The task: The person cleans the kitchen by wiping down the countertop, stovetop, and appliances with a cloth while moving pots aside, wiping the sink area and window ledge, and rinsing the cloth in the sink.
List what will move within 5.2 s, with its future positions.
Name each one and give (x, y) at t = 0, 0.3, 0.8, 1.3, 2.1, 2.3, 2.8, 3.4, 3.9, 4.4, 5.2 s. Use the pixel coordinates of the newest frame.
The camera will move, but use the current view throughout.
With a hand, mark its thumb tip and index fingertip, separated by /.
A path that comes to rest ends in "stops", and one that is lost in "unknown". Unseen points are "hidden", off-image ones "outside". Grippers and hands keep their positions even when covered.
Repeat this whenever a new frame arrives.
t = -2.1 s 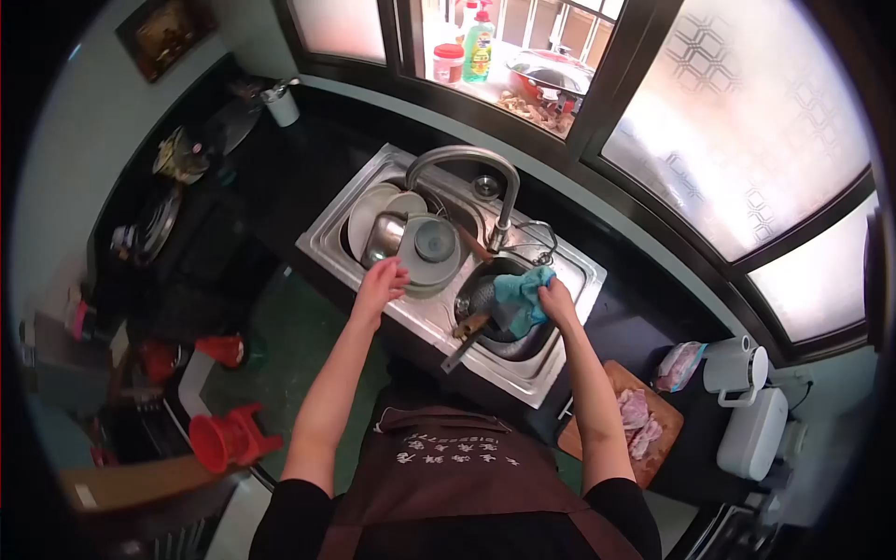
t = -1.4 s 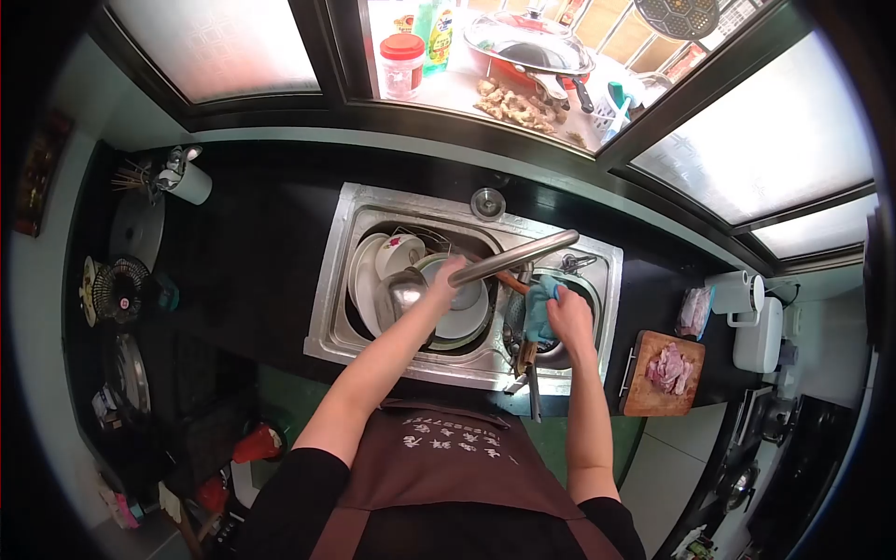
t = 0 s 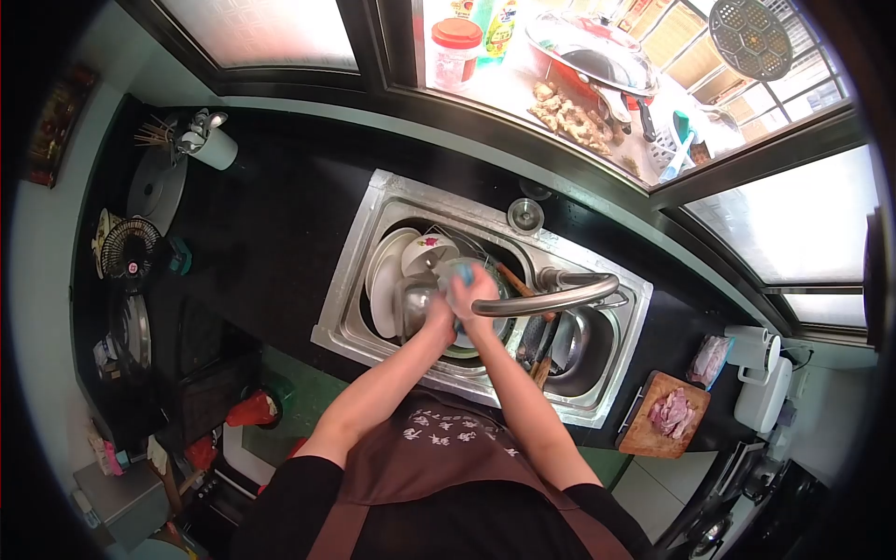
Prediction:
blue cleaning cloth: (461, 277) (440, 269) (459, 281) (454, 302) (459, 301) (458, 293) (461, 272) (459, 286) (459, 288) (448, 297) (462, 274)
left hand: (448, 285)/(461, 286) (435, 265)/(459, 275) (451, 295)/(446, 260) (443, 274)/(444, 278) (444, 269)/(460, 278) (454, 274)/(467, 283) (480, 296)/(479, 264) (425, 280)/(429, 272) (455, 285)/(457, 284) (422, 265)/(443, 267) (472, 324)/(472, 296)
right hand: (455, 275)/(466, 278) (441, 278)/(450, 281) (483, 296)/(476, 299) (448, 275)/(460, 282) (461, 307)/(479, 289) (453, 297)/(468, 294) (479, 268)/(466, 274) (464, 291)/(474, 273) (466, 264)/(477, 266) (456, 310)/(478, 289) (467, 275)/(459, 276)

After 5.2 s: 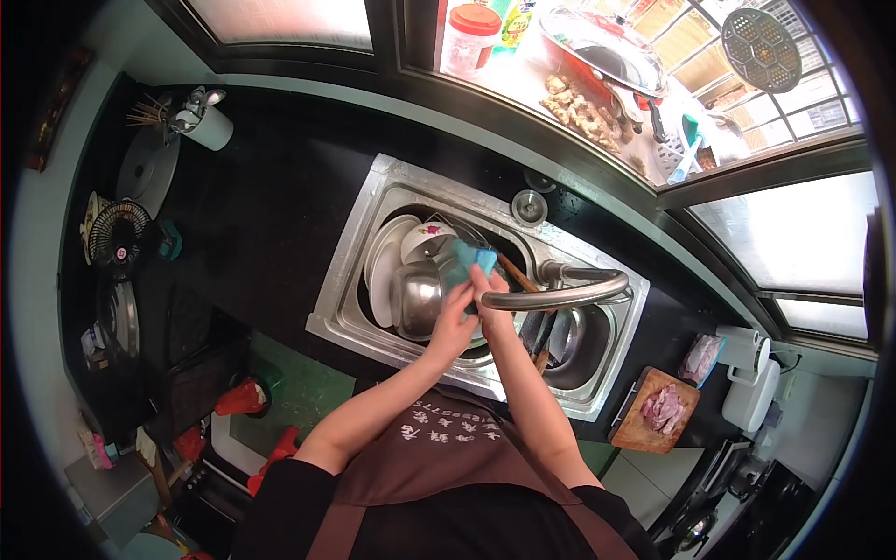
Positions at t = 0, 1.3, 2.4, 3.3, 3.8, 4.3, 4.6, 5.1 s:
blue cleaning cloth: (468, 265) (459, 295) (461, 292) hidden hidden (572, 340) (583, 366) (650, 457)
left hand: (477, 316)/(478, 287) (468, 300)/(479, 299) (477, 316)/(479, 309) (514, 338)/(508, 333) (558, 340)/(550, 327) (569, 314)/(567, 320) (557, 335)/(552, 335) (632, 433)/(644, 408)
right hand: (473, 266)/(464, 266) (499, 271)/(455, 256) (451, 300)/(442, 280) (509, 296)/(509, 299) (558, 294)/(554, 295) (596, 334)/(580, 330) (614, 399)/(617, 387) (663, 490)/(659, 479)

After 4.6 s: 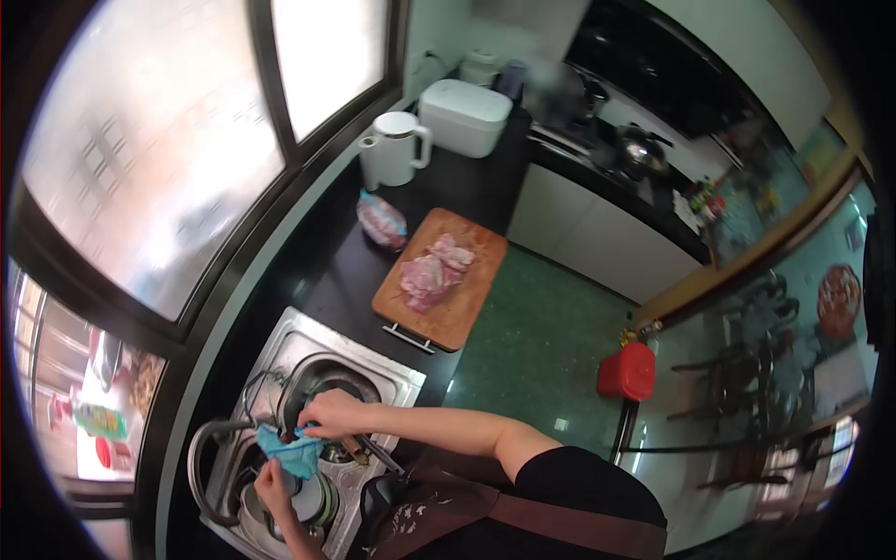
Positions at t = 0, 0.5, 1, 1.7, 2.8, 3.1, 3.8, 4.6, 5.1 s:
blue cleaning cloth: (291, 451) (379, 393) (633, 295) (668, 206) (713, 141) (702, 131) (666, 123) (626, 91) (717, 130)
left hand: (275, 463)/(279, 463) (328, 433)/(315, 406) (618, 276)/(624, 284) (654, 193)/(650, 189) (662, 157)/(661, 154) (649, 162)/(649, 161) (641, 165)/(640, 163) (656, 172)/(643, 170) (657, 177)/(644, 176)
right hand: (310, 435)/(305, 425) (447, 356)/(432, 360) (629, 290)/(613, 299) (680, 217)/(675, 213) (710, 141)/(716, 134) (694, 130)/(703, 124) (660, 122)/(658, 116) (623, 93)/(620, 87) (705, 133)/(704, 130)

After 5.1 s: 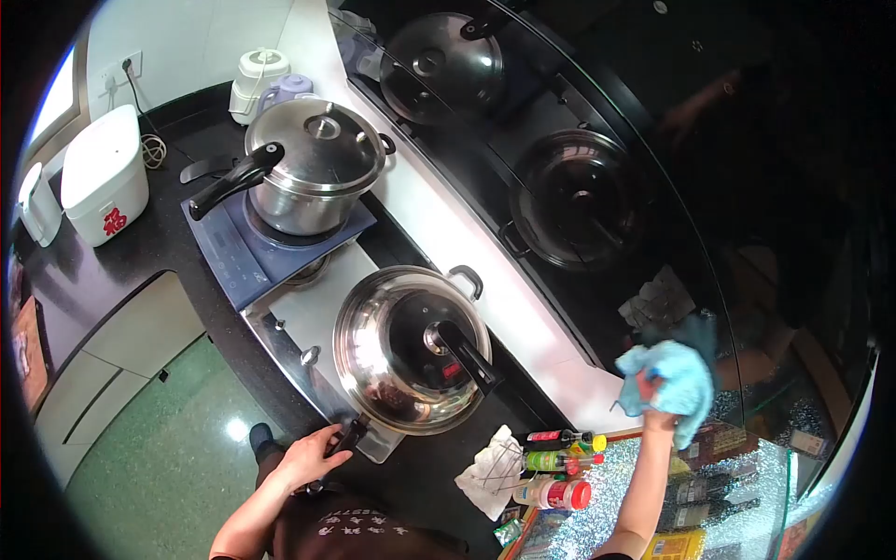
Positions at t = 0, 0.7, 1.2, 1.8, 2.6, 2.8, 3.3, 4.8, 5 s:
blue cleaning cloth: (669, 384) (427, 157) (633, 376) (370, 36) (775, 303) outside (344, 53) (572, 376) (556, 359)
steel wok with domed lid: (412, 349) (412, 349) (412, 349) (412, 349) (412, 349) (412, 349) (412, 349) (407, 354) (392, 356)
left hand: (351, 457)/(336, 427) (345, 456)/(331, 424) (341, 456)/(332, 428) (332, 449)/(322, 418) (359, 449)/(346, 421) (359, 448)/(347, 420) (349, 446)/(344, 420) (356, 441)/(340, 447) (342, 457)/(329, 461)
right hand: (633, 378)/(636, 364) (417, 160)/(421, 133) (630, 392)/(617, 347) (360, 30)/(364, 10) (755, 247)/(823, 268) outside (302, 58)/(299, 50) (558, 374)/(558, 362) (544, 350)/(545, 338)

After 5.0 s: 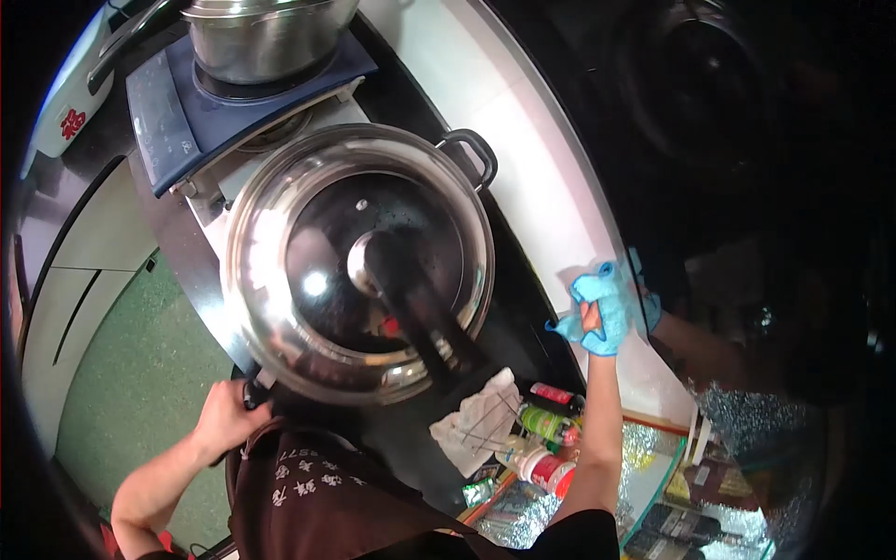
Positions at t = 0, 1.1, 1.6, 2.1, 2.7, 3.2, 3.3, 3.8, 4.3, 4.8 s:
blue cleaning cloth: (598, 308) (574, 280) (427, 7) (423, 72) (421, 142) (521, 301) (531, 315) (517, 290) (396, 132) (358, 141)
steel wok with domed lid: (358, 263) (169, 351) (123, 344) (114, 340) (116, 330) (128, 338) (133, 344) (130, 356) (139, 348) (142, 348)
left hand: (266, 406)/(251, 406) (194, 516)/(188, 514) (177, 477)/(176, 480) (180, 465)/(185, 472) (174, 483)/(171, 487) (178, 488)/(178, 498) (182, 492)/(181, 502) (181, 495)/(178, 496) (181, 490)/(178, 491) (184, 486)/(173, 481)
right hand: (584, 290)/(590, 274) (554, 256)/(554, 241) outside (401, 24)/(401, 10) (391, 132)/(385, 117) (497, 295)/(494, 279) (511, 315)/(510, 300) (565, 297)/(551, 279) (444, 154)/(432, 132) (331, 152)/(350, 125)

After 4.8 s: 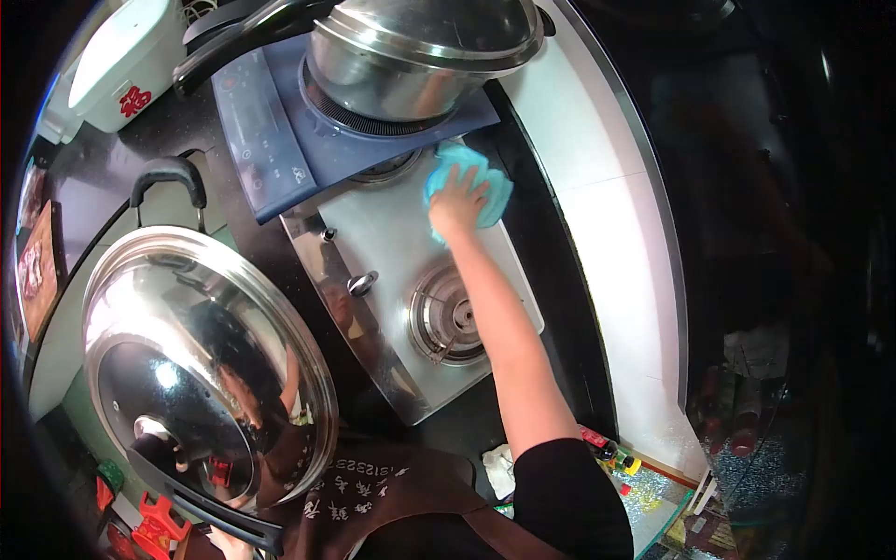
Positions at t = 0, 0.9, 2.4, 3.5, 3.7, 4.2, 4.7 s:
blue cleaning cloth: (468, 188) (563, 327) (484, 483) (547, 275) (513, 204) (428, 205) (394, 201)
steel wok with domed lid: (209, 370) (221, 380) (353, 417) (227, 357) (224, 356) (211, 363) (216, 357)
left hand: (238, 509)/(224, 502) (251, 532)/(251, 532) (274, 530)/(265, 538) (241, 527)/(213, 507) (246, 529)/(220, 506) (233, 527)/(234, 538) (235, 528)/(235, 537)
right hand: (438, 193)/(460, 169) (544, 338)/(559, 316) (455, 490)/(479, 479) (536, 281)/(541, 254) (505, 207)/(505, 177) (401, 220)/(402, 186) (392, 246)/(366, 219)

